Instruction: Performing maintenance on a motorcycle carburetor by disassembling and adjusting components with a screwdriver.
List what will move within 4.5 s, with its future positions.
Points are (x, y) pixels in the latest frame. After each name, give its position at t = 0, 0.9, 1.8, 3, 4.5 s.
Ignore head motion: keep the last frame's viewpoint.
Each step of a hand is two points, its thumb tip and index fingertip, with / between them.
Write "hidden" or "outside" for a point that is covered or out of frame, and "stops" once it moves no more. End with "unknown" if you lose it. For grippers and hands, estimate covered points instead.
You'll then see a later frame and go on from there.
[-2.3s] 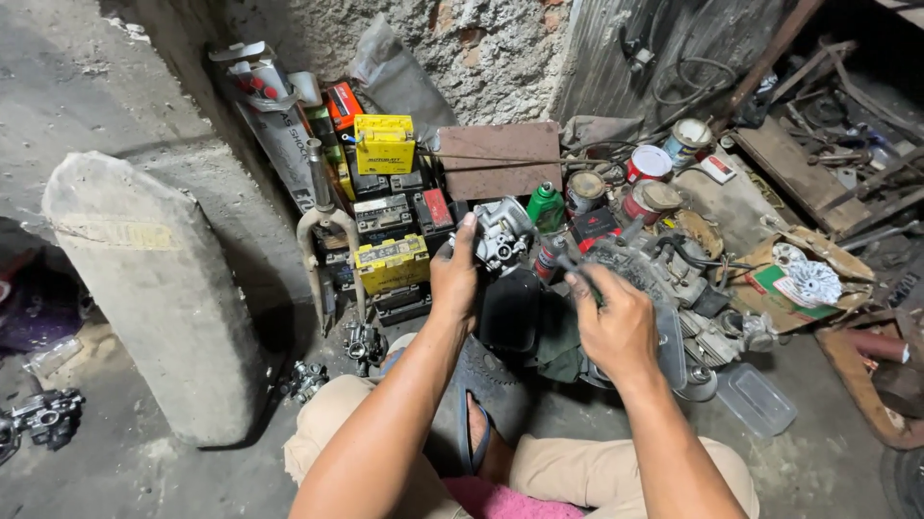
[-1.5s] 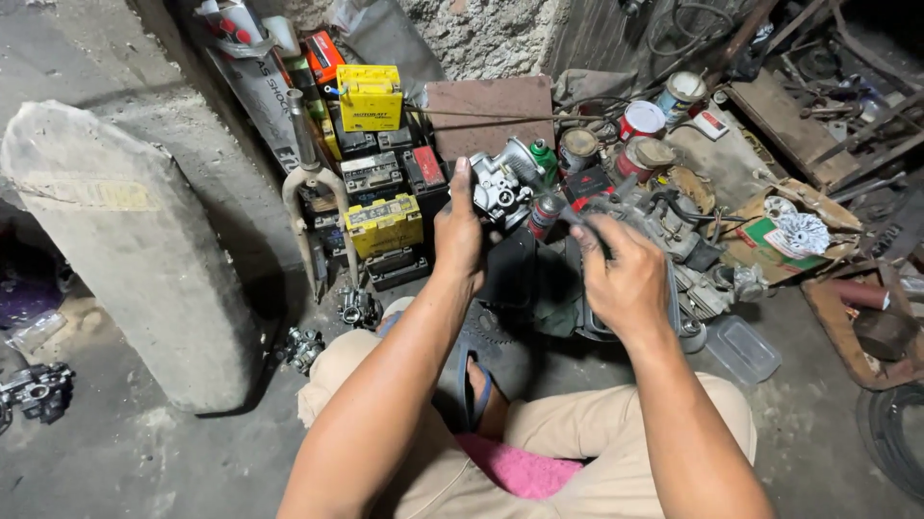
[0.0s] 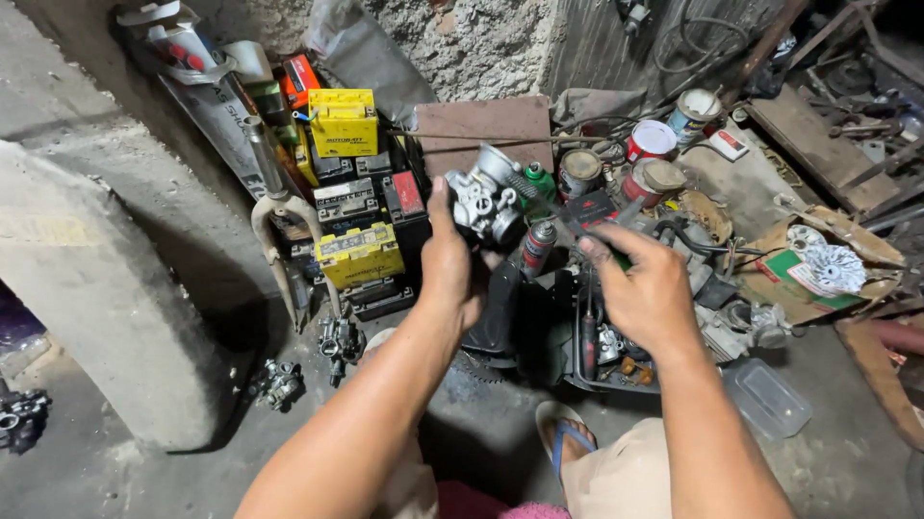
silver metal carburetor: (488, 198) (489, 211) (512, 212) (495, 209) (495, 207)
toothbrush with green grip: (566, 221) (596, 229) (586, 225) (587, 227) (572, 239)
left hand: (443, 178)/(485, 207) (442, 193)/(487, 217) (488, 184)/(483, 211) (519, 212)/(450, 199) (527, 233)/(447, 177)
right hand: (592, 242)/(587, 238) (623, 249)/(619, 241) (607, 246)/(605, 240) (611, 254)/(607, 246) (594, 266)/(585, 264)

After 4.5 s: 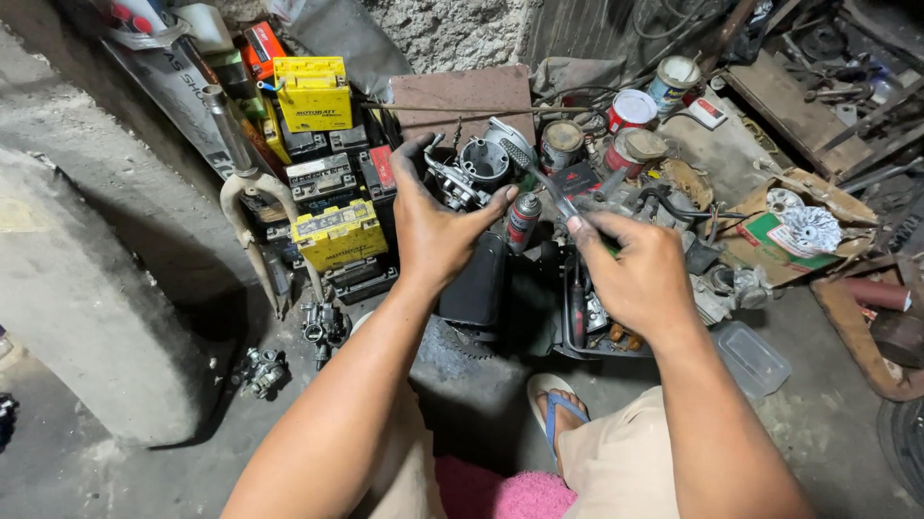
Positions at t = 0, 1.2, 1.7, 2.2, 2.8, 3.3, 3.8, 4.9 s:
silver metal carburetor: (476, 166) (473, 168) (476, 166) (477, 167) (468, 166) (483, 172) (494, 169) (502, 160)
toothbrush with green grip: (557, 198) (557, 198) (556, 198) (557, 198) (544, 192) (543, 190) (557, 179) (579, 184)
left hand: (511, 192)/(424, 136) (492, 185)/(417, 144) (490, 183)/(418, 142) (494, 184)/(418, 143) (484, 174)/(422, 148) (463, 153)/(445, 154) (463, 147)/(455, 155) (513, 155)/(454, 149)
right hand: (581, 224)/(572, 222) (581, 227)/(571, 222) (585, 224)/(571, 228) (581, 227)/(570, 230) (571, 221)/(558, 241) (563, 217)/(563, 218) (570, 213)/(572, 209) (594, 211)/(590, 208)

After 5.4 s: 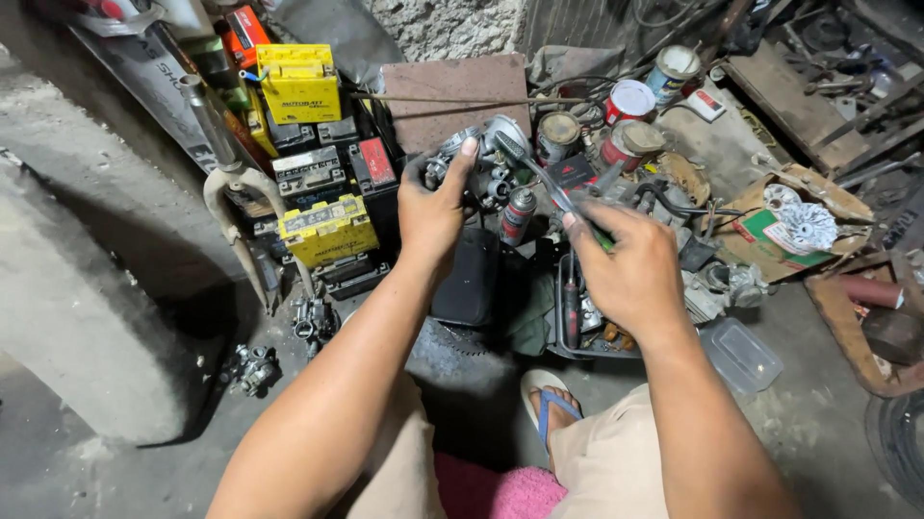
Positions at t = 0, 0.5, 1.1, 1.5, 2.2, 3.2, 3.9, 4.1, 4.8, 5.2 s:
silver metal carburetor: (484, 163) (476, 165) (470, 162) (476, 169) (492, 202) (467, 160) stops
toothbrush with green grip: (554, 192) (566, 187) (562, 194) (566, 194) (579, 197) (556, 206) (557, 198) (556, 203) (577, 195) (546, 203)
left hand: (475, 143)/(440, 158) (459, 144)/(428, 159) (449, 141)/(421, 156) (450, 145)/(427, 160) (481, 158)/(446, 170) (489, 155)/(421, 137) (461, 144)/(420, 143) (455, 142)/(416, 141) (430, 139)/(417, 153) (419, 135)/(433, 170)
right hand: (572, 220)/(570, 207) (594, 213)/(591, 200) (589, 220)/(587, 206) (596, 217)/(590, 203) (626, 223)/(613, 203) (591, 234)/(588, 221) (584, 226)/(573, 216) (583, 230)/(574, 216) (609, 225)/(605, 209) (585, 237)/(568, 213)

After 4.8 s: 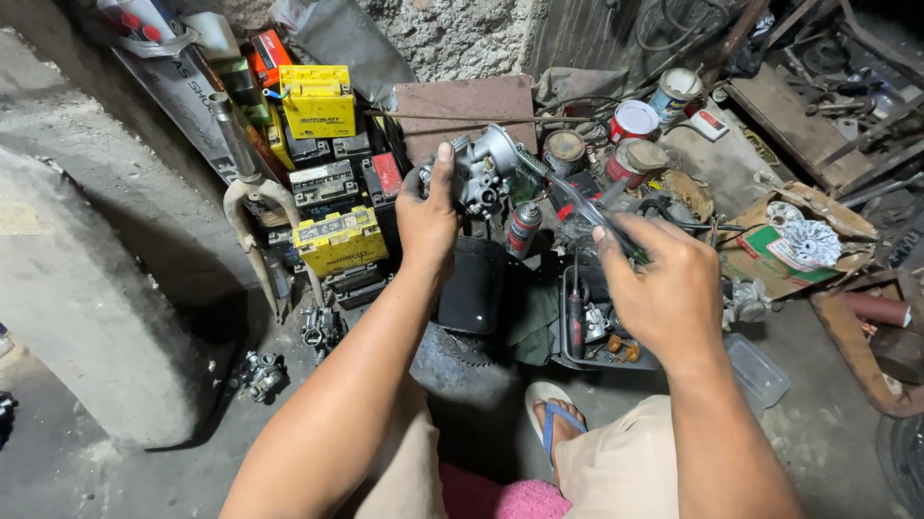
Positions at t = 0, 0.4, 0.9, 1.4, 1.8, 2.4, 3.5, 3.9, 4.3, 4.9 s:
silver metal carburetor: (478, 173) (474, 173) (470, 173) (466, 172) (468, 170) (463, 171) (449, 170) (441, 172) (452, 172) (454, 167)
toothbrush with green grip: (580, 205) (551, 213) (549, 214) (558, 212) (558, 209) (531, 260) (521, 274) (572, 206) (556, 199) (552, 190)
left hand: (441, 152)/(429, 165) (431, 148)/(444, 181) (425, 145)/(452, 180) (430, 147)/(452, 182) (426, 148)/(454, 180) (428, 147)/(447, 183) (402, 147)/(442, 179) (376, 143)/(429, 172) (396, 151)/(443, 180) (412, 158)/(445, 194)
right hand: (611, 233)/(607, 219) (588, 245)/(573, 222) (577, 243)/(570, 225) (590, 235)/(582, 217) (587, 232)/(581, 217) (560, 281)/(555, 261) (542, 283)/(547, 280) (597, 217)/(602, 218) (580, 211)/(588, 220) (580, 213)/(580, 210)

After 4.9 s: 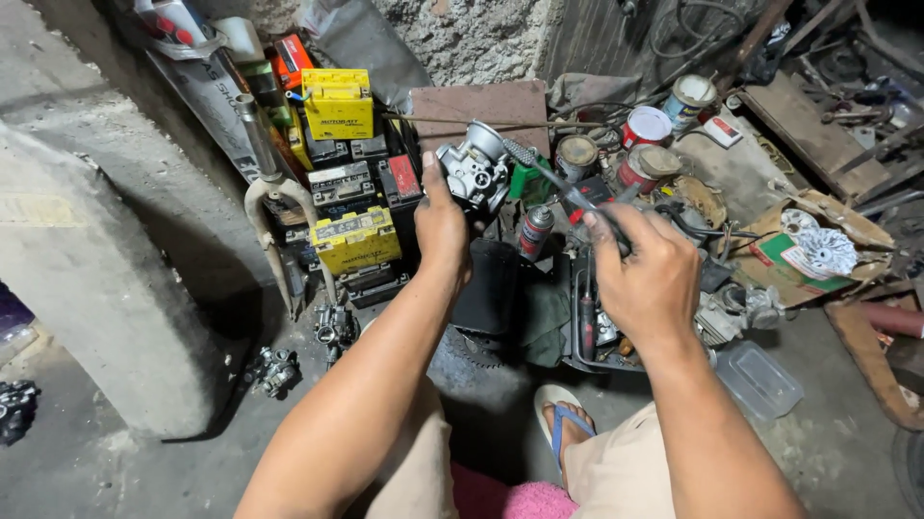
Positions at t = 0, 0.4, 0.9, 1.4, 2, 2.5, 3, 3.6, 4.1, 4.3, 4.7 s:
silver metal carburetor: (474, 169) (480, 160) (484, 160) (485, 161) (487, 163) (490, 167) (503, 174) (504, 176) (503, 176) (509, 180) (516, 183)
left hand: (434, 159)/(463, 195) (447, 156)/(441, 195) (449, 155)/(435, 189) (448, 154)/(436, 180) (452, 153)/(438, 174) (454, 151)/(439, 174) (467, 158)/(452, 175) (472, 153)/(457, 168) (466, 153)/(454, 167) (473, 156)/(458, 169) (482, 161)/(465, 177)
right hand: (598, 214)/(597, 212) (597, 223)/(601, 222) (604, 221)/(607, 224) (603, 232)/(605, 229) (605, 233)/(608, 228) (603, 221)/(592, 220) (597, 233)/(590, 227) (618, 227)/(612, 218) (608, 217)/(608, 214) (600, 226)/(598, 218) (601, 223)/(600, 217)

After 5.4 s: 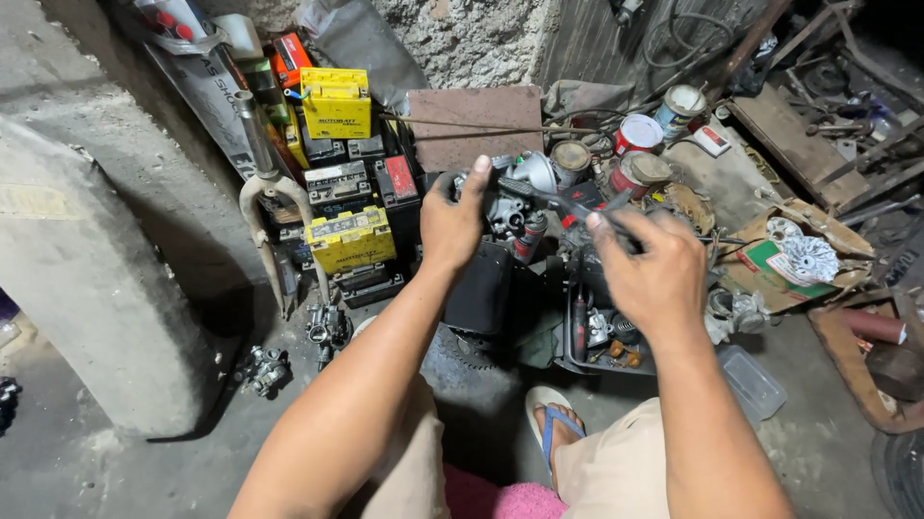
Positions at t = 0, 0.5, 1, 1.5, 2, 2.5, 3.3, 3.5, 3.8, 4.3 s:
toothbrush with green grip: (570, 208) (573, 208) (577, 207) (562, 212) (572, 198) (568, 214) (564, 208) (565, 211) (558, 223) (562, 200)
left hand: (482, 161)/(469, 179) (486, 160)/(489, 194) (482, 162)/(477, 185) (481, 158)/(482, 180) (541, 203)/(495, 177) (531, 198)/(485, 169) (468, 155)/(475, 188) (473, 165)/(486, 190) (511, 184)/(492, 175) (475, 170)/(496, 201)
right hand: (598, 223)/(605, 219) (606, 220)/(621, 217) (603, 226)/(619, 219) (592, 225)/(598, 224) (604, 218)/(604, 218) (603, 231)/(612, 236) (589, 228)/(598, 230) (597, 227)/(605, 233) (592, 236)/(597, 241) (587, 229)/(593, 240)

